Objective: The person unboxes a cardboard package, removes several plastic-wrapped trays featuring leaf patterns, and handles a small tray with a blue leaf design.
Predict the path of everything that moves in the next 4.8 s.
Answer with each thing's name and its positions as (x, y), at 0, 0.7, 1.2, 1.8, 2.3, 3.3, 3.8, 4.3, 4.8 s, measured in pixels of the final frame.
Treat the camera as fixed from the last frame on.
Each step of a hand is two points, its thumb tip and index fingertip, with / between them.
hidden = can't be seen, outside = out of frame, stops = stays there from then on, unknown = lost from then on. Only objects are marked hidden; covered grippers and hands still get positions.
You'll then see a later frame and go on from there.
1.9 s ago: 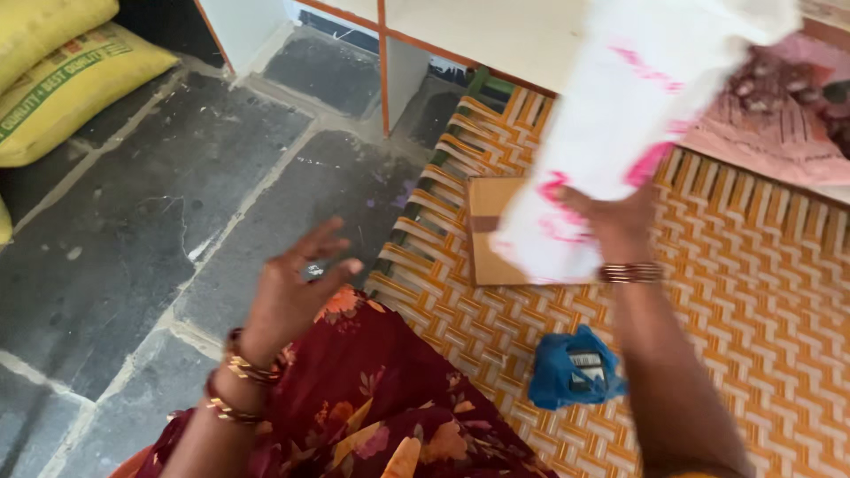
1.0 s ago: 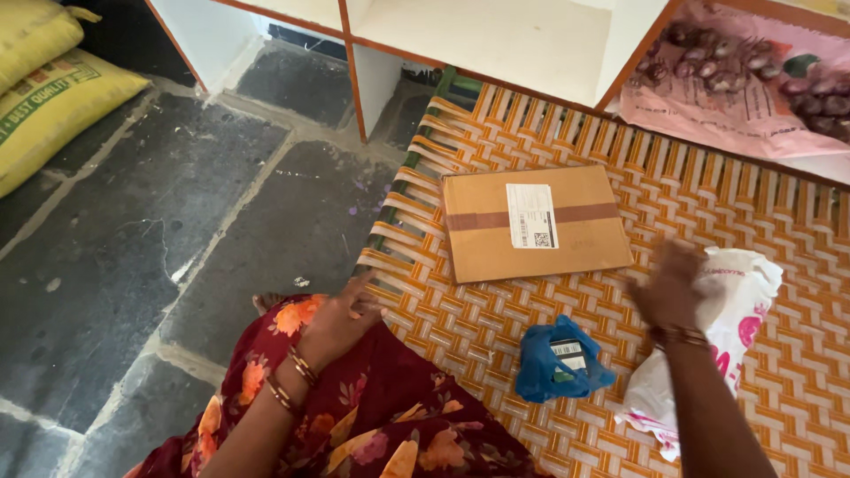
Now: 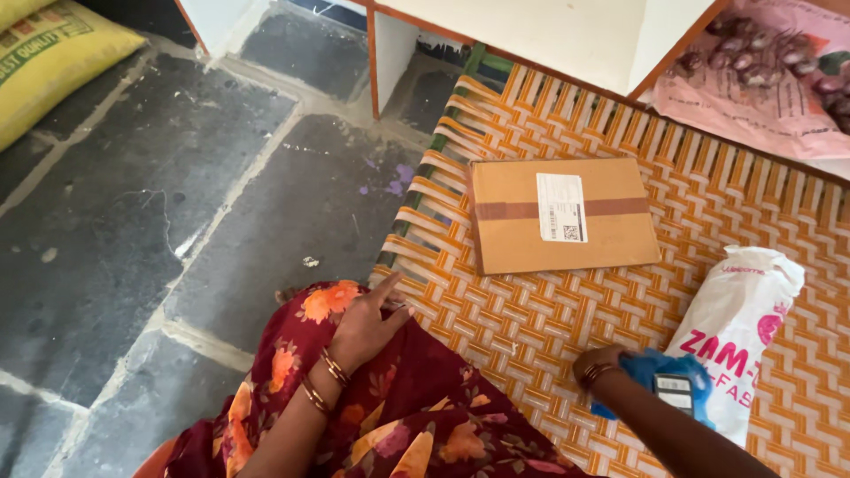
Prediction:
small blue plastic parcel: (660, 386) (614, 425) stops
flat cardboard box with label: (564, 215) (559, 221) (508, 235) (496, 239) (486, 227) (514, 236) (514, 233) (484, 260) (465, 242)
left hand: (411, 312)/(399, 273) (412, 307)/(404, 273) (414, 294)/(402, 262) (421, 283)/(408, 251) (396, 263)/(382, 231) (404, 278)/(400, 242) (404, 280)/(391, 234) (423, 303)/(418, 248) (395, 268)/(384, 238)
right hand: (591, 386)/(592, 373) (622, 214)/(659, 208) (589, 241)/(594, 259) (569, 225)/(585, 251) (576, 225)/(585, 221) (617, 221)/(624, 210) (619, 213)/(624, 203) (559, 236)/(558, 227) (551, 221)/(553, 215)

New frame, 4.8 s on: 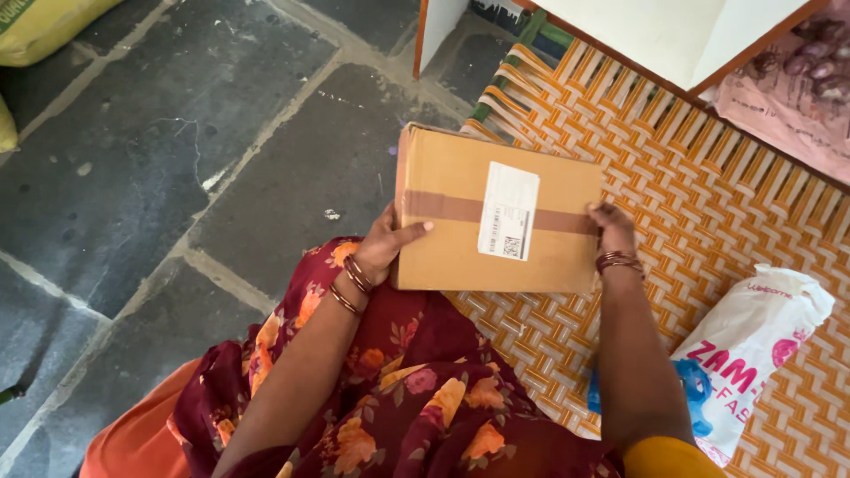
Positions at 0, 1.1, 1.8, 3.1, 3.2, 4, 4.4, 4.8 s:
flat cardboard box with label: (499, 212) (540, 176) (544, 197) (629, 216) (628, 216) (621, 211) (598, 224) (577, 244)
plastic-wrapped set of leaf-pattern trays: hidden hidden hidden (644, 188) (647, 187) (636, 207) (586, 216) (569, 234)
left hand: (428, 226)/(419, 197) (436, 238)/(434, 222) (441, 235)/(420, 219) (522, 186)/(524, 134) (521, 183)/(522, 131) (528, 214)/(522, 148) (503, 224)/(508, 168) (486, 219)/(507, 169)
right hand: (588, 205)/(591, 199) (652, 190)/(723, 136) (625, 205)/(688, 154) (580, 239)/(592, 227) (568, 251)/(581, 231) (549, 217)/(613, 184) (580, 251)/(595, 218) (603, 255)/(614, 224)

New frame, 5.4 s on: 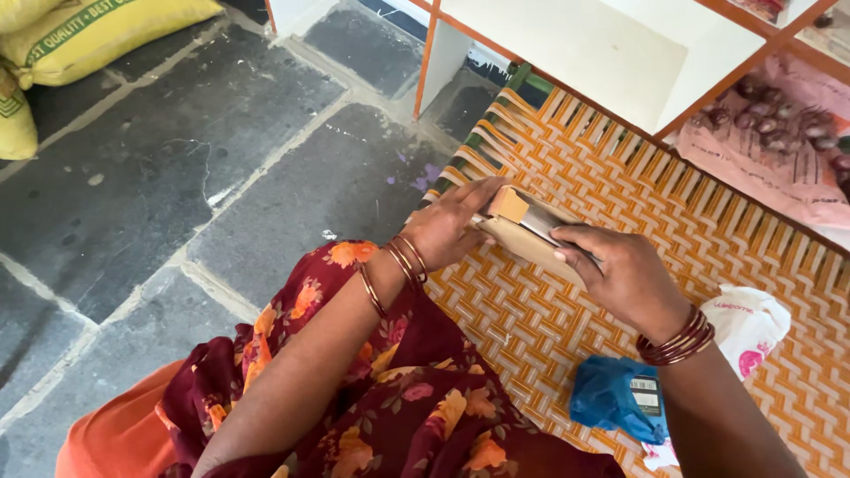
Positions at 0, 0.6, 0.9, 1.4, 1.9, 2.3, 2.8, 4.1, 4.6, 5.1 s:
flat cardboard box with label: (551, 236) (561, 246) (558, 267) (570, 199) (457, 245) (442, 262) (403, 267) (327, 289) (392, 242) (461, 259)
plastic-wrapped set of leaf-pattern trays: (549, 226) (553, 235) (564, 236) (768, 123) (663, 197) (613, 232) (570, 262) (573, 250) (662, 181) (537, 178)
left hand: (491, 242)/(504, 177) (495, 268)/(501, 181) (483, 266)/(484, 186) (356, 205)/(345, 183) (288, 213)/(301, 227) (296, 232)/(285, 249) (256, 228)/(239, 264) (201, 281)/(202, 290) (294, 221)/(273, 230) (409, 231)/(392, 235)
right hand: (555, 255)/(554, 234) (547, 278)/(556, 233) (551, 269)/(565, 236) (761, 188)/(772, 158) (589, 228)/(574, 208) (565, 243)/(550, 223) (582, 224)/(574, 221) (676, 209)/(669, 213) (774, 206)/(770, 200) (653, 208)/(647, 205)

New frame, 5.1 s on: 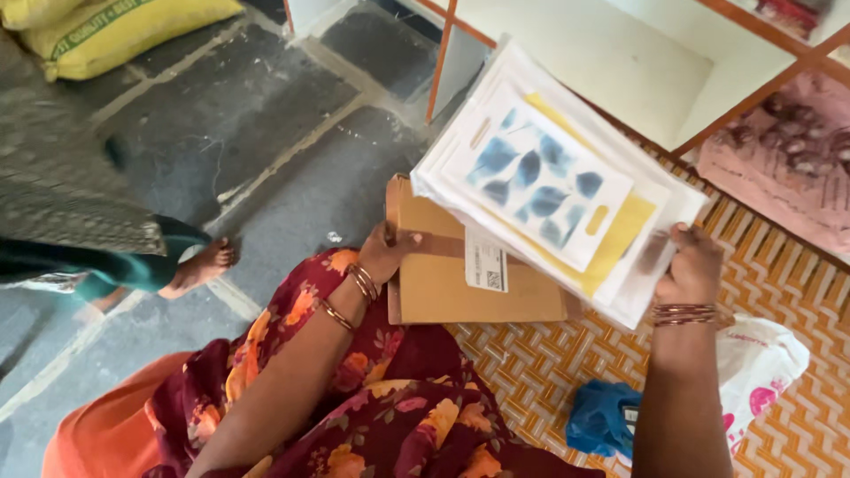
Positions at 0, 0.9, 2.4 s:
flat cardboard box with label: (471, 266) (419, 295) (419, 295)
plastic-wrapped set of leaf-pattern trays: (555, 186) (498, 239) (486, 253)
left hand: (420, 235)/(403, 237) (397, 232)/(398, 216) (398, 236)/(395, 220)
right hand: (677, 224)/(671, 219) (604, 254)/(594, 253) (563, 259)/(559, 257)

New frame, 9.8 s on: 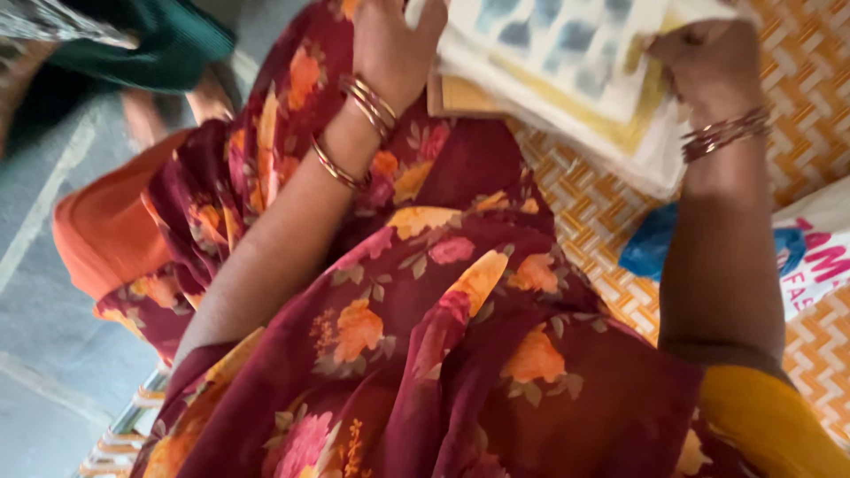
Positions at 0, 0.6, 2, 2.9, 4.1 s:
plastic-wrapped set of leaf-pattern trays: (564, 60) (554, 16) (567, 25) (570, 25) (561, 23)
right hand: (653, 37)/(660, 49) (631, 36)/(637, 52) (649, 41)/(652, 51) (717, 53)/(706, 70) (651, 35)/(650, 43)

